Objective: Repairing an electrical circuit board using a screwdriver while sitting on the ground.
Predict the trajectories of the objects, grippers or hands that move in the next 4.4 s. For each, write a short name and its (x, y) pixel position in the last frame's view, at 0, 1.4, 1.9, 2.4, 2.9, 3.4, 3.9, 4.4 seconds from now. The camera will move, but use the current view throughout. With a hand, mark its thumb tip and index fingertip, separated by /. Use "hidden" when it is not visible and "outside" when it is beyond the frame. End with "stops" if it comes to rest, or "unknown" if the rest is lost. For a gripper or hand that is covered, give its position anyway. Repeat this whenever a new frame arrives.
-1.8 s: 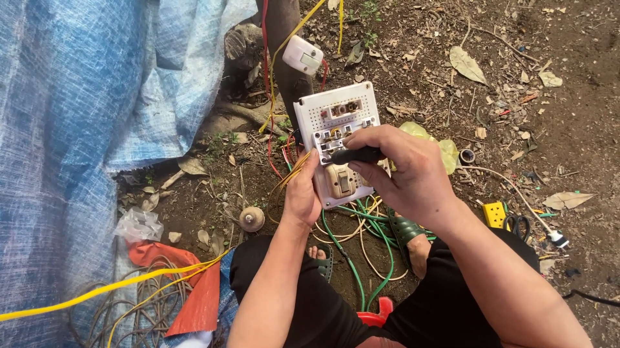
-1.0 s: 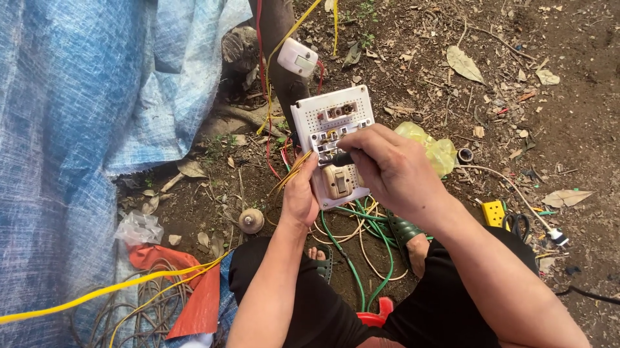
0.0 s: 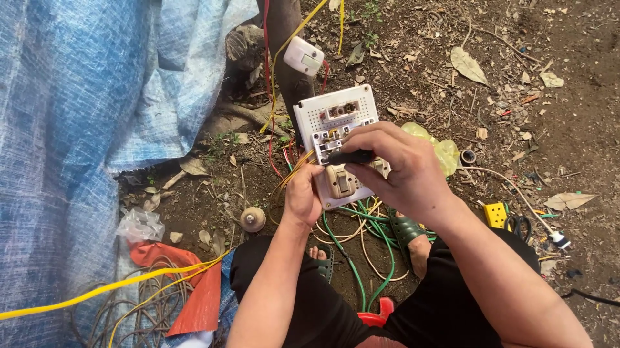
white electrical switchboard: (340, 144) (331, 144) (317, 136) (325, 134) (316, 135) (321, 136) stops
left hand: (318, 167)/(319, 149) (318, 169)/(317, 143) (304, 164)/(299, 140) (319, 168)/(313, 145) (308, 164)/(303, 141) (315, 167)/(308, 141) stops
right hand: (349, 165)/(344, 149) (371, 177)/(358, 160) (347, 174)/(344, 164) (345, 163)/(340, 156) (357, 171)/(355, 155) (350, 173)/(348, 160) (358, 167)/(348, 162) (354, 165)/(353, 156)

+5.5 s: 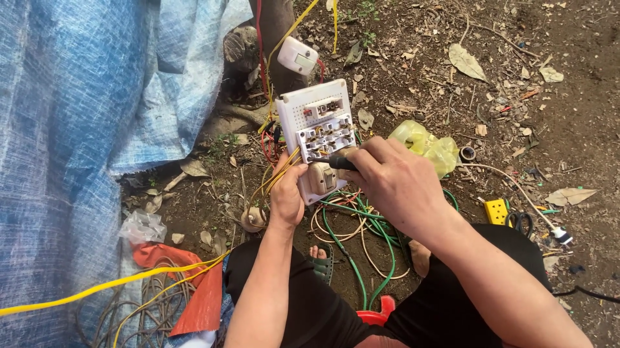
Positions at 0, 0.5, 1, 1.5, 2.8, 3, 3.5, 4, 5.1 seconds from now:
white electrical switchboard: (320, 140) (320, 138) (318, 138) (327, 147) (342, 150) (347, 152) (326, 136) stops
black-handled screwdriver: (338, 161) (336, 161) (334, 163) (342, 165) (348, 165) (364, 147) (358, 160) (336, 169) (327, 164)
left hand: (307, 168)/(304, 142) (292, 159)/(298, 143) (294, 156)/(303, 141) (306, 163)/(312, 143) (307, 165)/(319, 155) (310, 165)/(323, 169) (328, 168)/(305, 138) (336, 167)/(303, 140) (336, 171)/(302, 139)
right hand: (351, 169)/(354, 158) (355, 165)/(351, 158) (355, 166)/(348, 160) (358, 168)/(357, 160) (367, 168)/(358, 155) (373, 159)/(373, 136) (368, 172)/(360, 148) (348, 179)/(339, 160) (340, 184)/(336, 158)

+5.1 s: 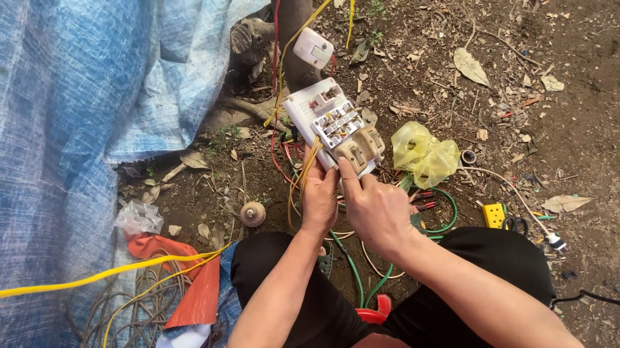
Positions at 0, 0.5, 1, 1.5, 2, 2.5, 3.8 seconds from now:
white electrical switchboard: (332, 131) (331, 131) (344, 142) (344, 138) (343, 138) (343, 140) (348, 145)
black-handled screwdriver: (336, 161) (342, 166) (393, 139) (369, 167) (359, 168) (358, 162) (358, 157)
left hand: (343, 169)/(310, 135) (332, 165)/(309, 135) (309, 167)/(311, 145) (309, 159)/(310, 145) (313, 156)/(311, 140) (315, 158)/(314, 143) (319, 157)/(317, 142)
right hand: (347, 182)/(345, 156) (353, 173)/(344, 153) (397, 154)/(391, 127) (379, 179)/(370, 160) (370, 178)/(365, 167) (367, 181)/(369, 160) (356, 165)/(356, 148)

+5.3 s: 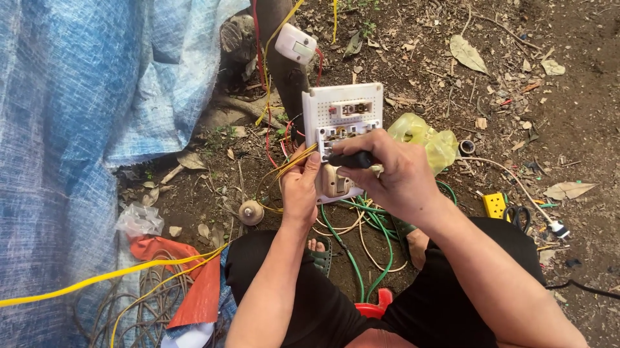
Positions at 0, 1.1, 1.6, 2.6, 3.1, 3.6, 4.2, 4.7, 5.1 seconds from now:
white electrical switchboard: (344, 141) (316, 139) (305, 131) (315, 126) (319, 127) (319, 129) (314, 127) (313, 130) (322, 127)
black-handled screwdriver: (349, 159) (330, 171) (337, 163) (386, 128) (386, 131) (382, 133) (381, 138) (377, 141) (389, 138)
left hand: (315, 154)/(313, 139) (302, 149)/(294, 131) (282, 144)/(276, 126) (313, 161)/(289, 130) (325, 160)/(296, 132) (326, 163)/(295, 135) (306, 162)/(292, 136) (308, 164)/(287, 134) (313, 163)/(295, 132)
right hand: (338, 168)/(348, 152) (347, 186)/(336, 163) (355, 181)/(345, 160) (365, 137)/(365, 110) (359, 145)/(360, 121) (359, 147)/(362, 138) (358, 153)/(361, 127) (356, 155)/(361, 114) (364, 153)/(370, 108)

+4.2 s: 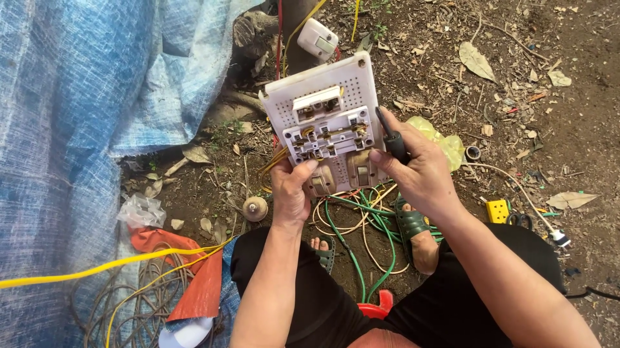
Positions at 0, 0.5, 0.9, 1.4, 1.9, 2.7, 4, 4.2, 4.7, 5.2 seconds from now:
white electrical switchboard: (325, 128) (324, 130) (334, 128) (327, 125) (325, 125) (327, 127) (315, 124) (313, 122) (318, 121) (322, 119)
black-handled screwdriver: (393, 142) (389, 144) (400, 142) (394, 147) (362, 169) (355, 169) (390, 154) (373, 167) (366, 169) (362, 167)
left hand: (314, 162)/(300, 135) (316, 164)/(296, 133) (323, 164)/(305, 131) (306, 153)/(301, 130) (309, 154)/(301, 133) (318, 153)/(307, 140) (306, 165)/(295, 140) (307, 165)/(291, 136) (322, 165)/(300, 140) (328, 159)/(301, 138)
right hand: (370, 156)/(373, 130) (367, 157)/(374, 117) (375, 156)/(383, 111) (376, 164)/(377, 128) (364, 175)/(355, 155) (363, 181)/(350, 163) (390, 176)/(388, 143) (379, 185)/(372, 157) (372, 184)/(368, 158) (374, 175)/(366, 160)

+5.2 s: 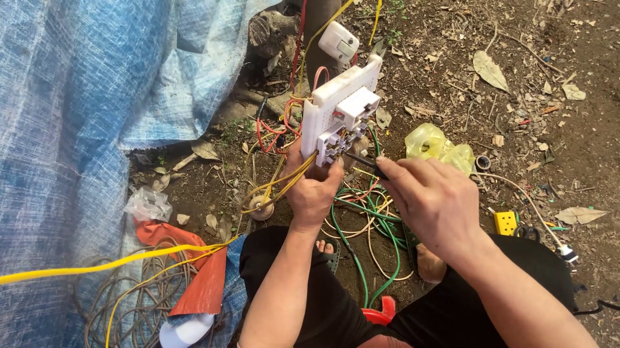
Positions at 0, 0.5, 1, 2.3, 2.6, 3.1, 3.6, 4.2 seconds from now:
black-handled screwdriver: (377, 168) (393, 168) (391, 162) (385, 158) (387, 156) (383, 165) (381, 167) (374, 160)
right hand: (389, 177)/(382, 162) (399, 181)/(394, 159) (398, 171)/(395, 151) (391, 167)/(386, 145) (392, 166)/(385, 148) (386, 177)/(382, 157) stops

